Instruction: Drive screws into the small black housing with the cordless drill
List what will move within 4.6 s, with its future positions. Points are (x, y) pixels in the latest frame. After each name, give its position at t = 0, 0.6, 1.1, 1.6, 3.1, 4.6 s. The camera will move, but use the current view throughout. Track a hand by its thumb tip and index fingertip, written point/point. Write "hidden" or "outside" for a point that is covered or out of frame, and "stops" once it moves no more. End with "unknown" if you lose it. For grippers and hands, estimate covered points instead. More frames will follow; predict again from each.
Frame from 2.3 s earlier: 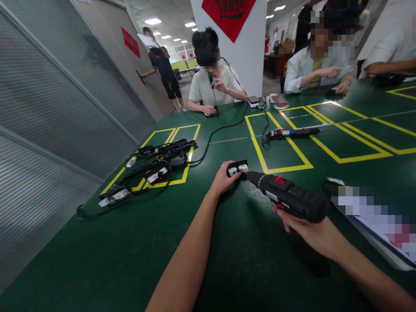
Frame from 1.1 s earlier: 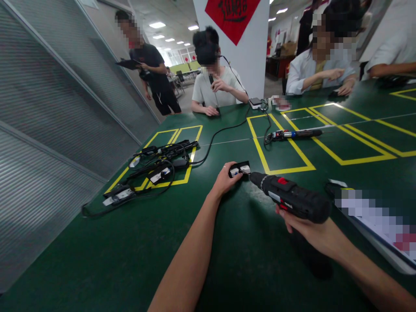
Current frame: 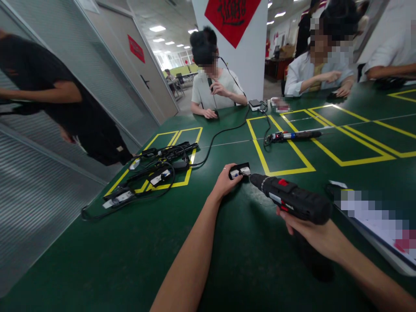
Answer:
right hand: (282, 212)/(285, 225) (284, 214)/(283, 224) (282, 212)/(286, 227) (283, 213)/(279, 217) (282, 216)/(279, 217) (282, 218)/(277, 213)

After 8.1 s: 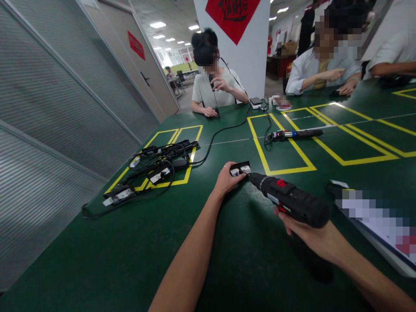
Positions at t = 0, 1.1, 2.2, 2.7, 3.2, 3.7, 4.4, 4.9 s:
right hand: (281, 214)/(279, 220) (283, 212)/(282, 220) (287, 221)/(282, 219) (286, 221)/(281, 217) (286, 222)/(281, 218) (287, 222)/(290, 234) (286, 221)/(282, 219) (283, 220)/(279, 217)

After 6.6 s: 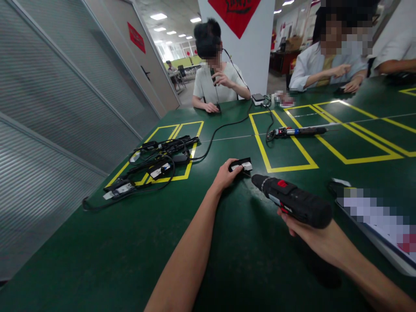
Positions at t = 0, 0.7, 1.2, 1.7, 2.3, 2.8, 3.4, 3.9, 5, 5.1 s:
right hand: (284, 216)/(282, 217) (284, 216)/(282, 218) (284, 215)/(284, 223) (284, 214)/(281, 220) (284, 215)/(280, 218) (284, 214)/(281, 217) (284, 214)/(295, 232) (285, 213)/(294, 231) (285, 214)/(291, 232) (285, 213)/(290, 230)

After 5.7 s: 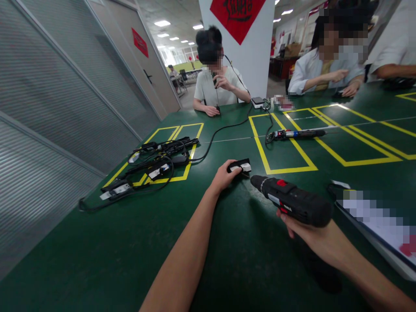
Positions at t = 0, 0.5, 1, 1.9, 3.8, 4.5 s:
right hand: (283, 215)/(291, 235) (283, 214)/(292, 233) (283, 215)/(294, 234) (285, 214)/(285, 227) (285, 213)/(291, 231) (285, 214)/(291, 233)

